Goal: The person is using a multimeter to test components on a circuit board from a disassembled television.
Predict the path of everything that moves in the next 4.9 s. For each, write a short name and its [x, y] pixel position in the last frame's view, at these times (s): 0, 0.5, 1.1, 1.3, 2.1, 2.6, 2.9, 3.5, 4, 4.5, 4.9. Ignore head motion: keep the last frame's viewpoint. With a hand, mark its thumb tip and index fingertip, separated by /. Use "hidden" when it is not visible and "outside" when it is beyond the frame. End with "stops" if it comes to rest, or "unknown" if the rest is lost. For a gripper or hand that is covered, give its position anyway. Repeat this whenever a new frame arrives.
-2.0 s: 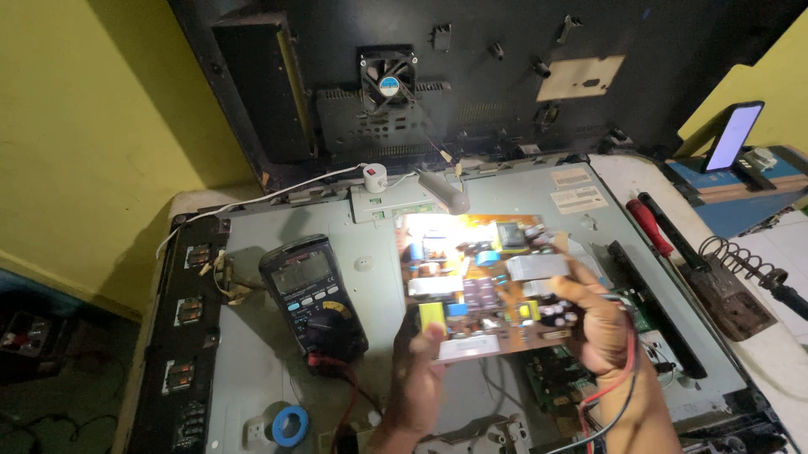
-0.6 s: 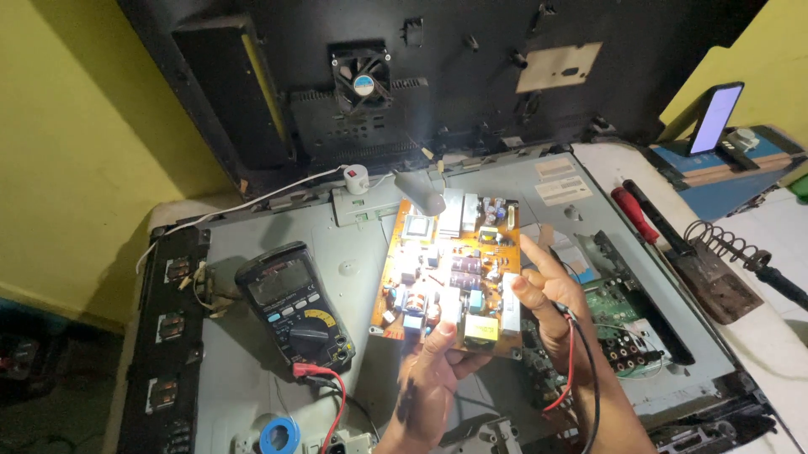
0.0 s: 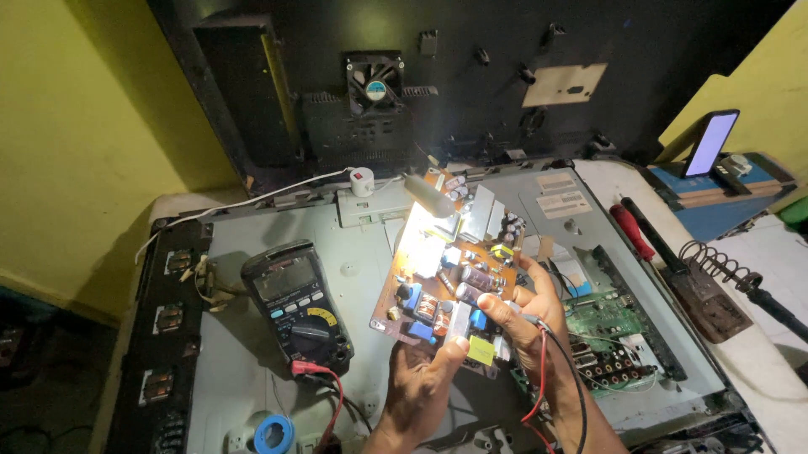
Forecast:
orange and green power supply circuit board: [454, 272] [454, 276] [456, 278] [456, 279] [466, 277] [454, 253] [452, 241] stops
red and black multimeter probes: [537, 323] [542, 322] [547, 319] [547, 318] [549, 322] [551, 312] [536, 308] stops
left hand: [461, 339]/[450, 288] [461, 345]/[452, 306] [457, 347]/[450, 313] [457, 341]/[455, 320] [434, 333]/[428, 306] [398, 293]/[386, 260] [391, 295]/[372, 256] [393, 296]/[377, 253] stops
right hand: [488, 298]/[507, 252] [495, 293]/[516, 254] [503, 285]/[520, 255] [502, 288]/[525, 254] [502, 301]/[533, 265] [497, 289]/[512, 248] [484, 290]/[505, 236] [485, 289]/[505, 239] stops

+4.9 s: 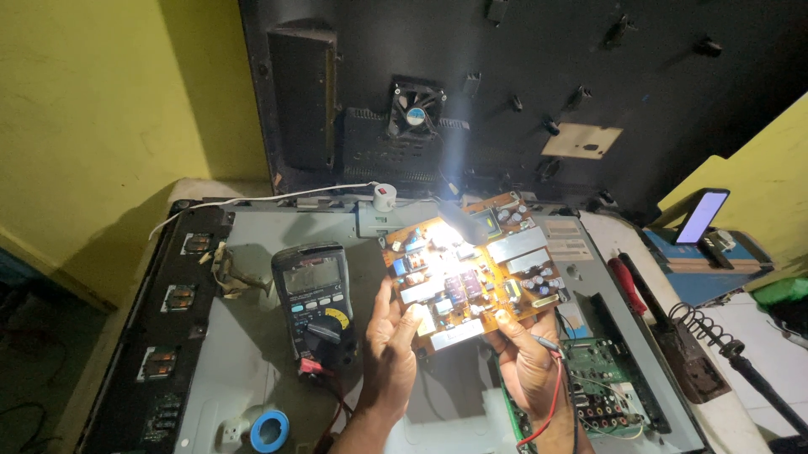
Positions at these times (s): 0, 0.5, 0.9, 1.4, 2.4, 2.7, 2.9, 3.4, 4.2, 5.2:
orange and green power supply circuit board: [473, 271] [474, 270] [474, 270] [474, 271] [501, 326] [493, 363] [488, 349] [492, 348] [492, 346] [488, 342]
red and black multimeter probes: [548, 343] [548, 343] [548, 344] [549, 343] [604, 376] [592, 378] [586, 384] [579, 369] [579, 366] [588, 364]
left hand: [415, 315]/[397, 271] [415, 314]/[396, 272] [416, 315]/[395, 273] [417, 315]/[395, 273] [408, 307]/[456, 323] [443, 314]/[451, 288] [427, 311]/[447, 304] [419, 309]/[454, 309] [417, 309]/[456, 306] [419, 329]/[426, 332]
right hand: [501, 318]/[521, 277] [501, 317]/[520, 278] [501, 317]/[518, 277] [502, 318]/[519, 277] [565, 310]/[534, 296] [543, 316]/[504, 301] [547, 305]/[490, 304] [547, 320]/[498, 315] [548, 318]/[496, 314] [542, 312]/[499, 314]

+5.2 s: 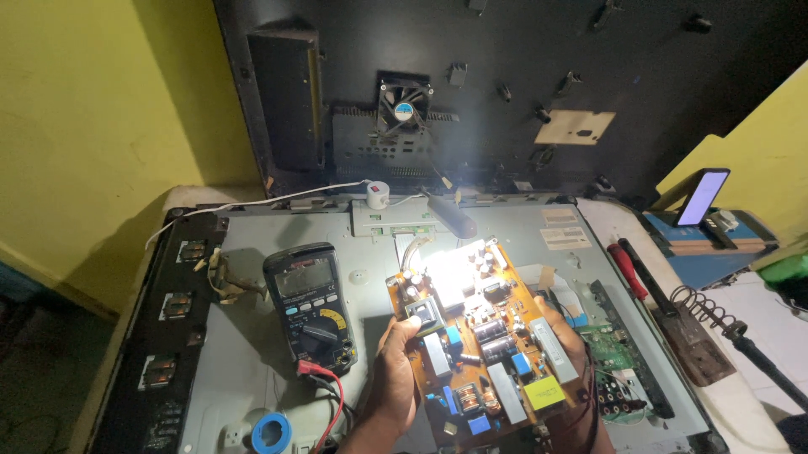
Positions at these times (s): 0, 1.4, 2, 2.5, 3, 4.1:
orange and green power supply circuit board: [485, 334] [465, 321] [464, 321] [463, 321] [461, 324] [462, 334]
red and black multimeter probes: [586, 352] [583, 339] [580, 336] [581, 338] [574, 338] [557, 336]
left hand: [414, 325]/[422, 327] [410, 307]/[406, 277] [405, 307]/[400, 282] [412, 319]/[410, 279] [412, 320]/[413, 284] [416, 322]/[425, 301]
right hand: [538, 301]/[495, 305] [529, 304]/[509, 281] [527, 304]/[506, 282] [525, 304]/[498, 280] [520, 310]/[508, 287] [511, 320]/[509, 295]

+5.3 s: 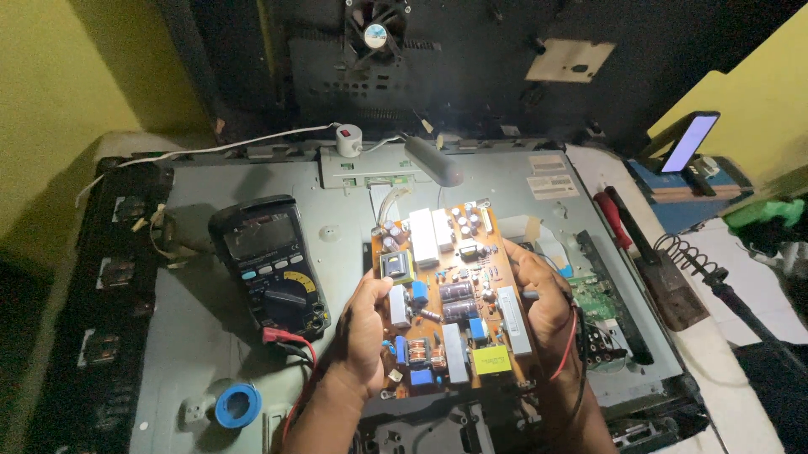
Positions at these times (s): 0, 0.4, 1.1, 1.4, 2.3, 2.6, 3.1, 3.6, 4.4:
orange and green power supply circuit board: [449, 295] [435, 265] [427, 265] [429, 264] [413, 267] [414, 262] [416, 265] [421, 270] [453, 273]
red and black multimeter probes: [571, 299] [589, 331] [576, 332] [555, 313] [540, 294] [537, 292] [540, 292] [543, 291] [575, 297]
left hand: [388, 282]/[402, 276] [374, 263]/[377, 277] [367, 265]/[377, 272] [368, 269]/[380, 285] [360, 277]/[361, 256] [362, 274]/[364, 266] [366, 274]/[366, 273] [368, 292]/[368, 236] [363, 292]/[376, 239]
right hand: [530, 260]/[487, 265] [534, 278]/[500, 226] [532, 307]/[505, 240] [528, 314]/[503, 243] [495, 281]/[484, 249] [495, 279]/[483, 247] [493, 277]/[485, 249] [497, 275]/[485, 248] [542, 291]/[515, 246]

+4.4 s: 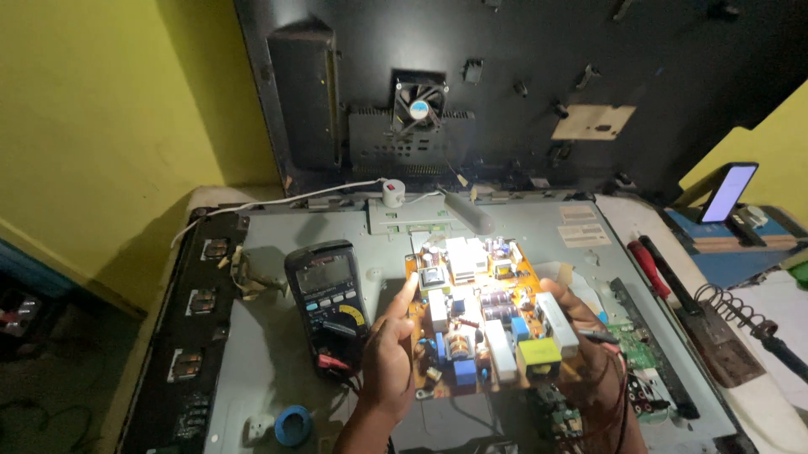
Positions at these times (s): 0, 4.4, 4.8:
red and black multimeter probes: [602, 338] [570, 378] [580, 378]
left hand: [405, 326]/[417, 279] [420, 388]/[421, 373] [427, 319]/[429, 307]
right hand: [570, 331]/[543, 289] [543, 363]/[555, 337] [544, 364]/[571, 330]

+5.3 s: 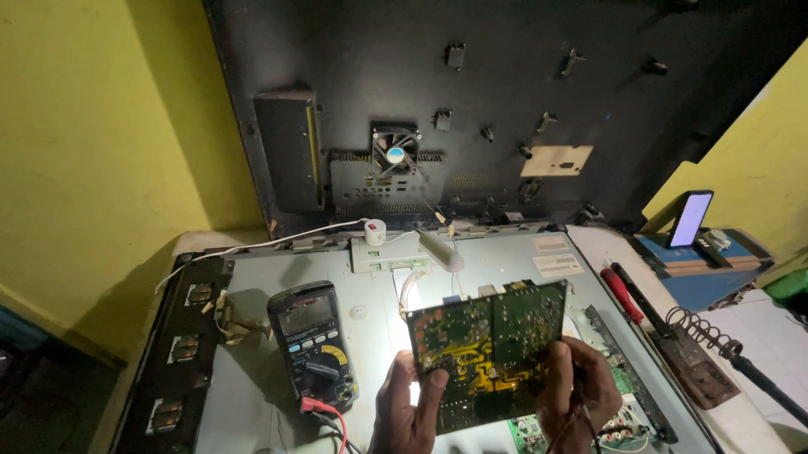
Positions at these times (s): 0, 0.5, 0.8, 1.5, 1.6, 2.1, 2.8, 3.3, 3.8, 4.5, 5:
orange and green power supply circuit board: [487, 356] [464, 361] [460, 360] [461, 360] [460, 360] [461, 360] [462, 361] [462, 360] [462, 360] [491, 347] [497, 373]
red and black multimeter probes: [578, 393] [547, 368] [542, 365] [541, 365] [540, 365] [539, 364] [541, 366] [541, 367] [542, 367] [598, 382] [605, 429]
left hand: [437, 373]/[434, 374] [413, 348]/[420, 345] [404, 355]/[422, 344] [399, 357]/[415, 335] [398, 356]/[417, 337] [399, 357]/[419, 341] [399, 357]/[418, 338] [399, 357]/[418, 339] [399, 357]/[418, 339] [434, 373]/[438, 346] [411, 381]/[424, 369]
right hand: [559, 347]/[560, 339] [516, 336]/[510, 345] [512, 339]/[506, 347] [512, 339]/[507, 345] [512, 339]/[507, 346] [512, 339]/[507, 346] [512, 339]/[507, 345] [512, 340]/[507, 346] [513, 339]/[506, 345] [552, 337]/[551, 328] [556, 388]/[552, 374]

